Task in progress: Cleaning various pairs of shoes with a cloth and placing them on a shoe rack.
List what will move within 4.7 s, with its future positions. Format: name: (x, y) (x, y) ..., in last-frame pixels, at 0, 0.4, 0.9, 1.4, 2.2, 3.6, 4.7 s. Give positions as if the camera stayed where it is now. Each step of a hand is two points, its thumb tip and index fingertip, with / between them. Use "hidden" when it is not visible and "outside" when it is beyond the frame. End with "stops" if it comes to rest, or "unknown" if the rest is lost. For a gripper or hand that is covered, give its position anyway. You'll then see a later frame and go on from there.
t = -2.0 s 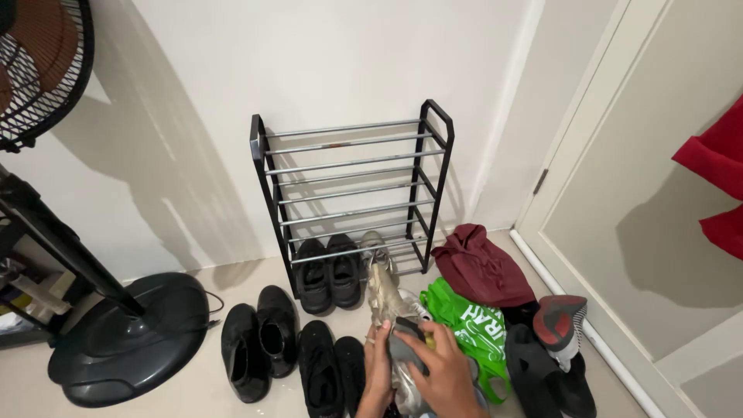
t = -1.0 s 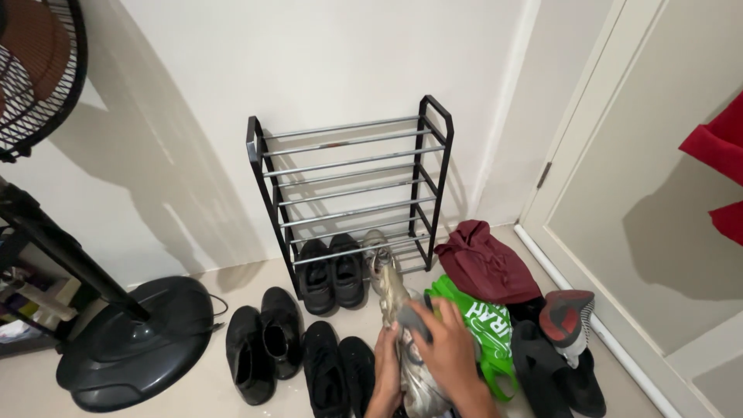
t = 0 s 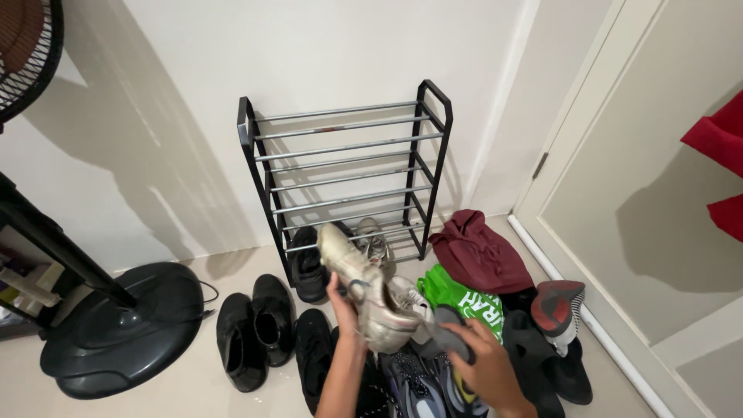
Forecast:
beige sneaker with orange insole: (369, 293) (378, 301) (393, 307) (408, 268) (398, 242) (402, 249) (402, 249)
left hand: (332, 274)/(366, 268) (343, 281)/(383, 269) (362, 296)/(396, 295) (370, 359)/(370, 355) (372, 362)/(370, 356) (379, 360)/(375, 360) (379, 374)/(376, 366)
right hand: (451, 354)/(445, 323) (441, 343)/(443, 316) (418, 353)/(422, 334) (418, 286)/(421, 272) (404, 264)/(405, 249) (440, 364)/(456, 332) (443, 370)/(461, 333)

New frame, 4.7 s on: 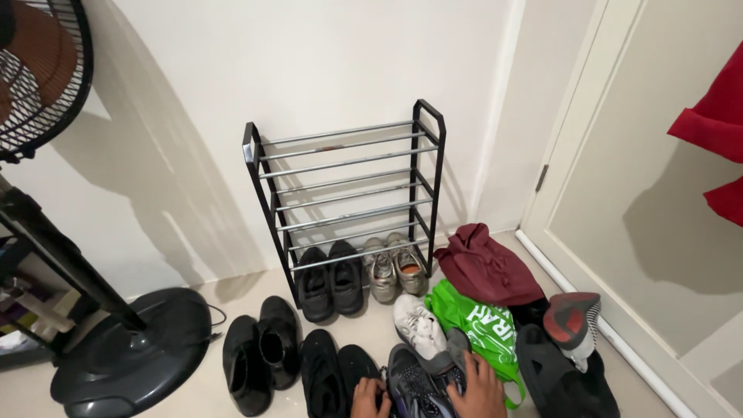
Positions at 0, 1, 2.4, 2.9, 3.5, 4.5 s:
left hand: (387, 393)/(384, 384) (394, 389)/(386, 382) (394, 389)/(385, 387) (389, 387)/(382, 387) (394, 390)/(384, 388) (413, 368)/(394, 347)

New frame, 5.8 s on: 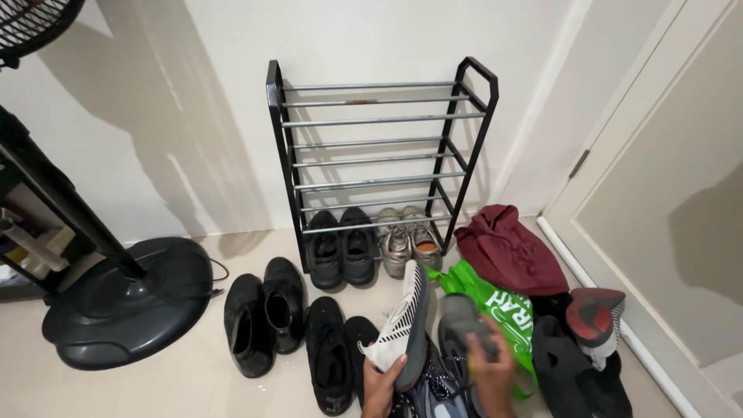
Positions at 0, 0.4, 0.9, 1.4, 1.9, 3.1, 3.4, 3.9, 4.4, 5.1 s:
grey and yellow cleaning cloth: (467, 325) (391, 343) (423, 269) (399, 360) (434, 261) (452, 294) (428, 281) (379, 340) (445, 264) (443, 274)
white sneaker with black stripes and grey-red sole: (402, 327) (413, 312) (403, 339) (408, 320) (404, 332) (396, 328) (399, 333) (412, 306) (421, 323) (417, 324)
left hand: (404, 357)/(390, 340) (399, 366)/(385, 344) (400, 365)/(385, 350) (392, 361)/(384, 341) (397, 363)/(386, 343) (381, 350)/(386, 342) (377, 353)/(391, 345) (407, 366)/(390, 346) (421, 375)/(405, 348) (425, 382)/(414, 362)
right hand: (472, 337)/(476, 335) (401, 365)/(383, 342) (429, 272)/(432, 256) (407, 378)/(398, 347) (443, 272)/(441, 248) (463, 298)/(452, 274) (432, 287)/(425, 261) (399, 364)/(381, 347) (447, 285)/(446, 258) (439, 287)/(438, 266)

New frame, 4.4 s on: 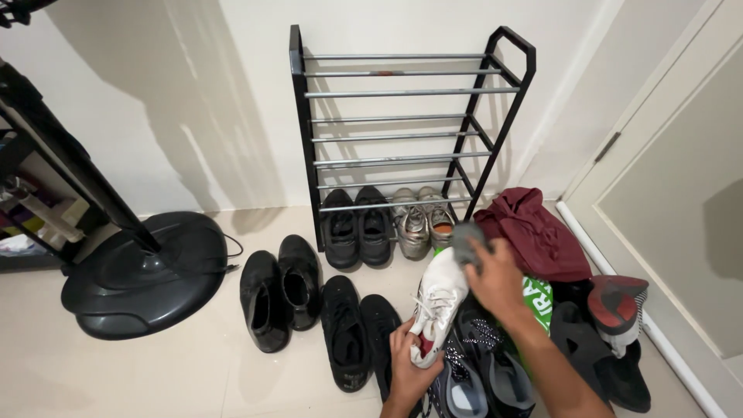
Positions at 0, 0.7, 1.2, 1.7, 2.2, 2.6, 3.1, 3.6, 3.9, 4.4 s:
grey and yellow cleaning cloth: (468, 245) (466, 255) (413, 308) (453, 238) (412, 312) (448, 253) (433, 289) (493, 241) (448, 282) (473, 248)
left hand: (441, 356)/(425, 329) (444, 363)/(433, 343) (446, 370)/(437, 351) stops
right hand: (470, 267)/(470, 239) (462, 268)/(461, 247) (423, 323)/(412, 315) (463, 257)/(457, 247) (424, 336)/(408, 327) (461, 271)/(444, 255) (451, 313)/(427, 298) (498, 263)/(487, 242) (465, 304)/(443, 296) (484, 273)/(471, 246)

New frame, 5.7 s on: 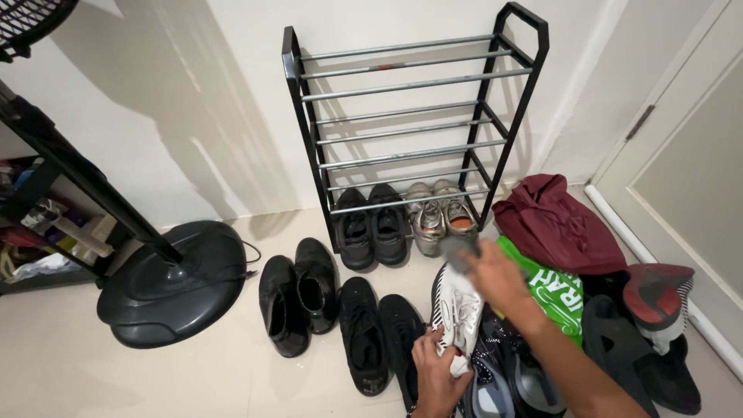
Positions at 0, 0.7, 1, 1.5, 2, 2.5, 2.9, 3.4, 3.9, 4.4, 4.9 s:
grey and yellow cleaning cloth: (462, 252) (435, 306) (485, 267) (456, 305) (496, 252) (460, 281) (502, 241) (476, 282) (526, 262) (573, 243) (498, 279)
white sneaker with black stripes and grey-red sole: (457, 311) (453, 301) (449, 307) (440, 265) (458, 252) (454, 234) (462, 257) (471, 243) (469, 274) (478, 300) (486, 242)
left hand: (469, 374)/(458, 353) (465, 360)/(447, 342) (460, 357)/(441, 332) (419, 285)/(402, 279) (431, 256)/(437, 260) (418, 245)/(437, 265) (427, 258)/(446, 276) (435, 240)/(454, 252) (440, 233)/(459, 233) (493, 227)/(468, 265) (454, 197)/(460, 238)
right hand: (469, 279)/(457, 254) (451, 331)/(432, 308) (481, 276)/(481, 254) (461, 318)/(450, 288) (499, 251)/(495, 217) (461, 317)/(445, 270) (491, 252)/(486, 218) (492, 307)/(466, 269) (531, 278)/(517, 235) (565, 280)/(568, 221) (470, 326)/(484, 264)

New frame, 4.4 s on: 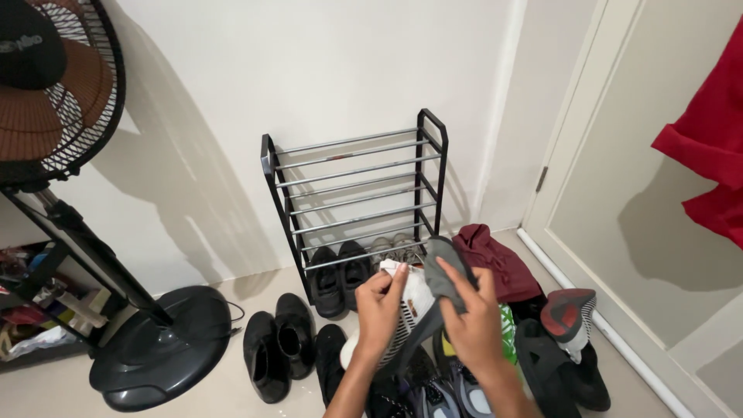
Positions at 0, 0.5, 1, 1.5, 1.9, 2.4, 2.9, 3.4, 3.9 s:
grey and yellow cleaning cloth: (443, 274) (411, 304) (425, 255) (412, 312) (418, 294) (436, 292) (427, 341) (444, 376) (444, 375)
white sneaker with black stripes and grey-red sole: (401, 319) (406, 280) (371, 316) (398, 293) (387, 309) (405, 318) (383, 322) (394, 311) (381, 322)
left hand: (405, 268)/(394, 296) (382, 251)/(390, 278) (400, 264)/(398, 289) (373, 260)/(389, 281) (388, 273)/(395, 298) (396, 289)/(397, 299) (353, 282)/(367, 292) (401, 292)/(395, 297) (408, 330)/(406, 328)
right hand: (446, 299)/(441, 261) (399, 340)/(401, 294) (417, 266)/(421, 234) (400, 340)/(407, 298) (409, 309)/(418, 276) (424, 277)/(423, 280) (413, 313)/(402, 306) (432, 371)/(426, 352) (421, 355)/(415, 302)

